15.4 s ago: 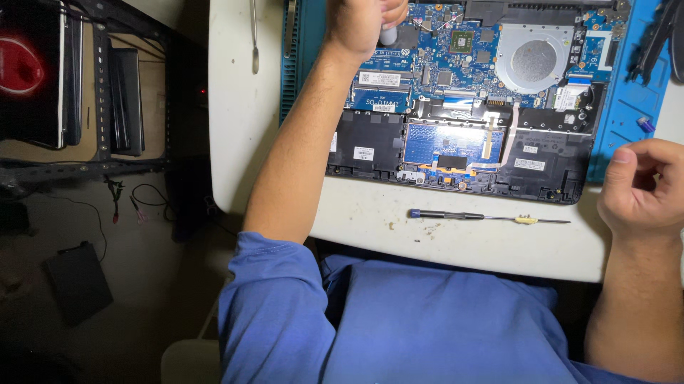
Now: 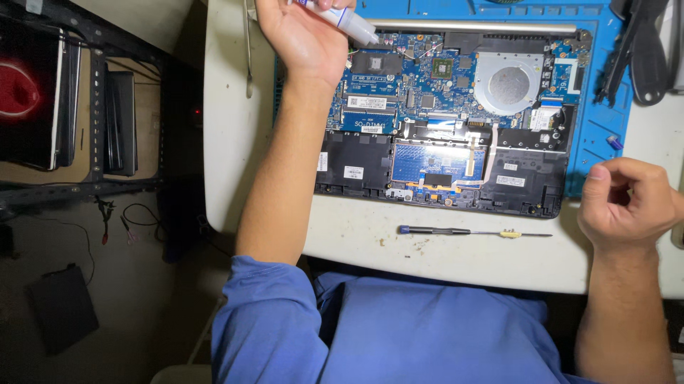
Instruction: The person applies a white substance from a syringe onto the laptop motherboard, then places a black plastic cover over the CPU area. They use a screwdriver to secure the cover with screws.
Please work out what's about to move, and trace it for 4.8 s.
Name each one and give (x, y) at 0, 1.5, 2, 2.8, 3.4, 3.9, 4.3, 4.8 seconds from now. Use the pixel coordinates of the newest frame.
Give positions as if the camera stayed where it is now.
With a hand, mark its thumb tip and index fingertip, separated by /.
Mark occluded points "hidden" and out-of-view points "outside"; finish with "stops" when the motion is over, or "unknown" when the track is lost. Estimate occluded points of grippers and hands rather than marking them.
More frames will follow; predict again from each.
thermal paste syringe: (338, 17) (348, 20) outside (313, 8) (421, 80) (440, 101) stops
small blue syringe cap: (615, 142) (615, 142) (615, 142) (615, 142) (537, 166) (509, 162) stops
left hand: outside outside/(341, 6) outside outside (434, 47)/(420, 58) (462, 78)/(435, 87) (467, 82)/(439, 90) (470, 85)/(443, 92)
right hand: (602, 164)/(607, 171) (604, 166)/(609, 173) (622, 151)/(638, 141) (619, 151)/(629, 140) (544, 168)/(550, 160) (518, 168)/(526, 162) stops

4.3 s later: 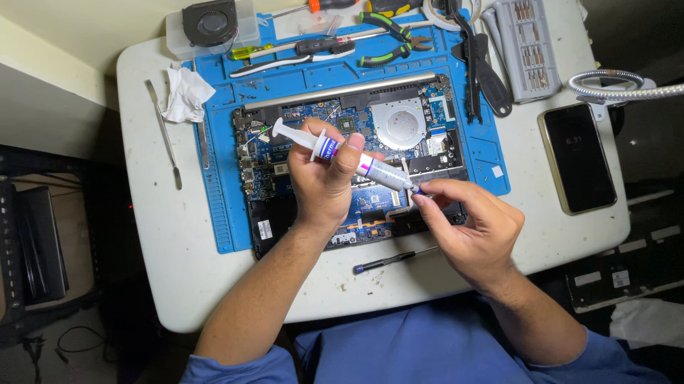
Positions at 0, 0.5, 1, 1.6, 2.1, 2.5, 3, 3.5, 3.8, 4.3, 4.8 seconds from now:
thermal paste syringe: (344, 157) (347, 156) (345, 163) (356, 203) (460, 201) (493, 228) (497, 235) (454, 229) (422, 244) (419, 246) (422, 269)
small blue syringe cap: (415, 190) (416, 189) (417, 191) (474, 176) (527, 163) (493, 173) (488, 183) (429, 201) (391, 231) (383, 235) (383, 252)
green and black pliers: (400, 41) (400, 41) (400, 41) (400, 41) (400, 41) (400, 41) (407, 37) (359, 259) (375, 258) (378, 255) (374, 263)
left hand: (359, 139)/(342, 147) (362, 141)/(345, 149) (369, 151)/(345, 155) (398, 196)/(361, 187) (455, 226)/(468, 195) (400, 88)/(388, 56) (404, 45)/(386, 52) (341, 272)/(355, 295) (389, 271)/(393, 253) (395, 263)/(376, 258) (392, 273)/(371, 270)
right hand: (421, 193)/(424, 188) (422, 192)/(424, 188) (422, 189)/(422, 189) (437, 172)/(418, 203) (492, 193)/(455, 185) (504, 220)/(474, 221) (506, 226)/(478, 230) (466, 241)/(444, 243) (429, 264)/(425, 237) (418, 261)/(428, 234) (434, 275)/(417, 301)

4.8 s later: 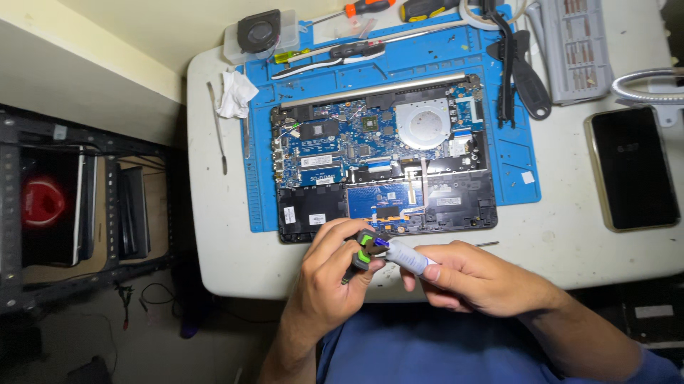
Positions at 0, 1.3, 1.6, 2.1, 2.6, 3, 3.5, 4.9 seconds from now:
thermal paste syringe: (419, 265) outside outside (525, 30) stops
small blue syringe cap: (381, 243) outside outside outside outside outside outside hidden
green and black pliers: (363, 251) (299, 261) (295, 257) (226, 234) (190, 134) (196, 127) (210, 129) (221, 134)
left hand: (379, 262)/(366, 258) (310, 268)/(310, 272) (307, 263)/(304, 270) (212, 242)/(227, 219) (199, 141)/(185, 132) (208, 131)/(192, 121) (225, 127)/(205, 120) (216, 127)/(213, 131)
right hand: (424, 270)/(411, 295) (514, 11)/(535, 4) (514, 13)/(529, 7) (477, 154)/(474, 156) (554, 198)/(548, 227) (593, 207)/(579, 204) (568, 205)/(568, 205) (512, 76)/(510, 63)

